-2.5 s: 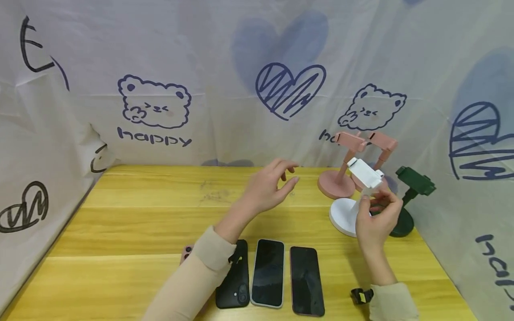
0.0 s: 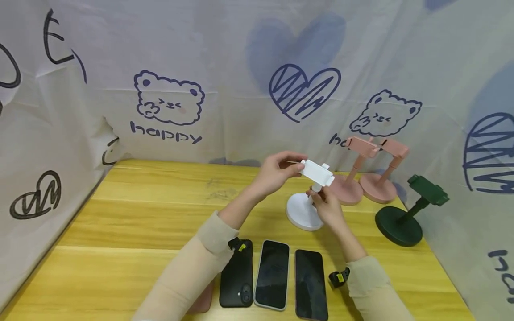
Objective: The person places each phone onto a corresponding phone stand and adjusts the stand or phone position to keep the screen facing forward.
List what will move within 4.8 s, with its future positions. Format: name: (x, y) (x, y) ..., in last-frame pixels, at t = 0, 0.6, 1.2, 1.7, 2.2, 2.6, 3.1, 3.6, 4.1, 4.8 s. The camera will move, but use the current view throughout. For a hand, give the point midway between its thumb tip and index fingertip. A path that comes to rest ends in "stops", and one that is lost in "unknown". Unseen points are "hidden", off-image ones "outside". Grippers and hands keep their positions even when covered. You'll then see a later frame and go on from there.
white phone stand: (312, 193) (280, 183) (247, 169) (220, 164) (190, 162) stops
left hand: (301, 162) (266, 154) (232, 147) (205, 140) (176, 137) (169, 139) stops
right hand: (308, 187) (275, 177) (244, 167) (218, 159) (194, 158) (197, 150) (199, 138) (200, 141) (211, 167) (197, 245)

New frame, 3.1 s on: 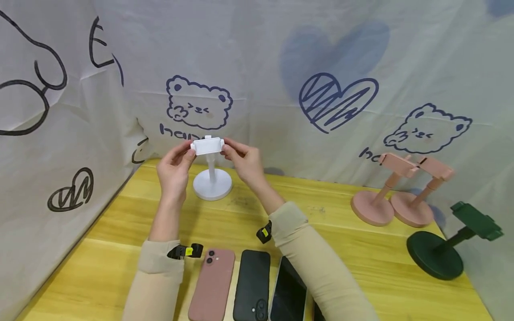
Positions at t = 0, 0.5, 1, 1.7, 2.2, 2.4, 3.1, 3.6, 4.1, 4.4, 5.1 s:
phone in pink case: (212, 285) (212, 285) (212, 285) (212, 285) (212, 285) (211, 288) (213, 279) (228, 251) (249, 216) (263, 200) (279, 189)
left hand: (195, 146) (195, 145) (196, 145) (196, 146) (196, 146) (196, 146) (196, 146) (196, 146) (196, 146) (196, 145) (210, 140)
right hand: (224, 144) (225, 146) (235, 175) (216, 252) (211, 280) (213, 284) (216, 269) (228, 243) (250, 211) (264, 197) (278, 187)

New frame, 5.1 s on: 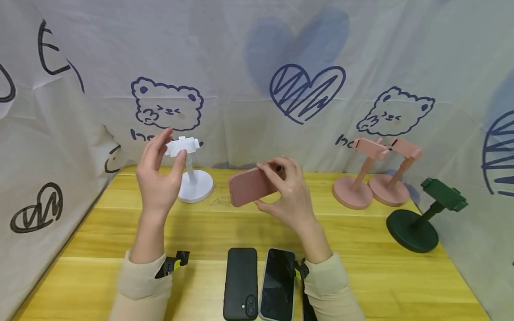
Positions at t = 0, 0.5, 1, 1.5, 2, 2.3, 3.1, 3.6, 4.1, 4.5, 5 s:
phone in pink case: (255, 185) (256, 181) (257, 180) (258, 169) (263, 170) (272, 169) (283, 179) (283, 187) (282, 187) (271, 171) (269, 168)
left hand: (181, 142) (240, 168) (247, 176) (246, 174) (253, 177) (261, 184) (259, 179) (260, 187) (262, 191) (251, 181) (248, 179)
right hand: (255, 183) (257, 179) (257, 178) (273, 164) (290, 158) (285, 158) (298, 159) (300, 165) (299, 165) (286, 163) (274, 168)

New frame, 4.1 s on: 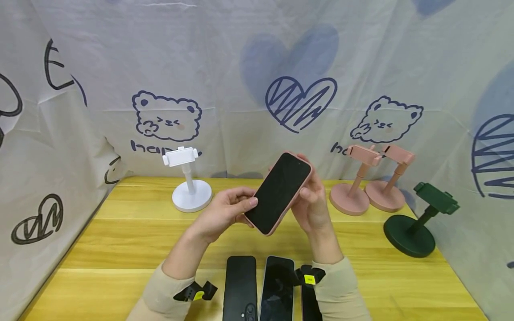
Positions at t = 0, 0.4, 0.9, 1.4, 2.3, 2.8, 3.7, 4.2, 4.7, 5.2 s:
phone in pink case: (278, 193) (267, 177) (265, 174) (265, 176) (265, 176) (254, 168) (203, 123) (190, 120) (185, 126) (185, 127)
left hand: (259, 197) (248, 188) (246, 185) (243, 183) (168, 154) stops
right hand: (294, 171) (282, 169) (270, 174) (268, 178) (268, 178) (258, 171) (208, 129) (197, 125) (192, 133) (193, 133)

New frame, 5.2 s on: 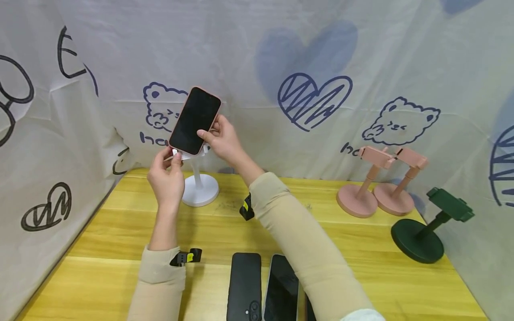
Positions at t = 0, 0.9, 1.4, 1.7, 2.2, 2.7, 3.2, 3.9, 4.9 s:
phone in pink case: (195, 121) (196, 124) (194, 124) (194, 125) (190, 127) (188, 128) stops
right hand: (203, 128) (204, 130) (203, 131) (202, 131) (199, 131) (198, 126) (199, 103) (198, 105) (197, 108)

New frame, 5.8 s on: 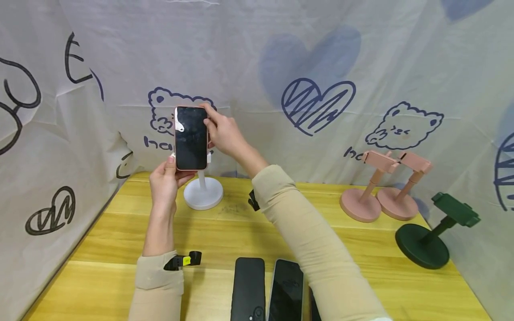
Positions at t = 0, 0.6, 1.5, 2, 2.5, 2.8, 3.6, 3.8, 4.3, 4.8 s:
phone in pink case: (191, 138) (191, 149) (190, 153) stops
right hand: (203, 114) (203, 125) (202, 128) (201, 130) (204, 128) (217, 132) (312, 162) (332, 170) (368, 178) (371, 174)

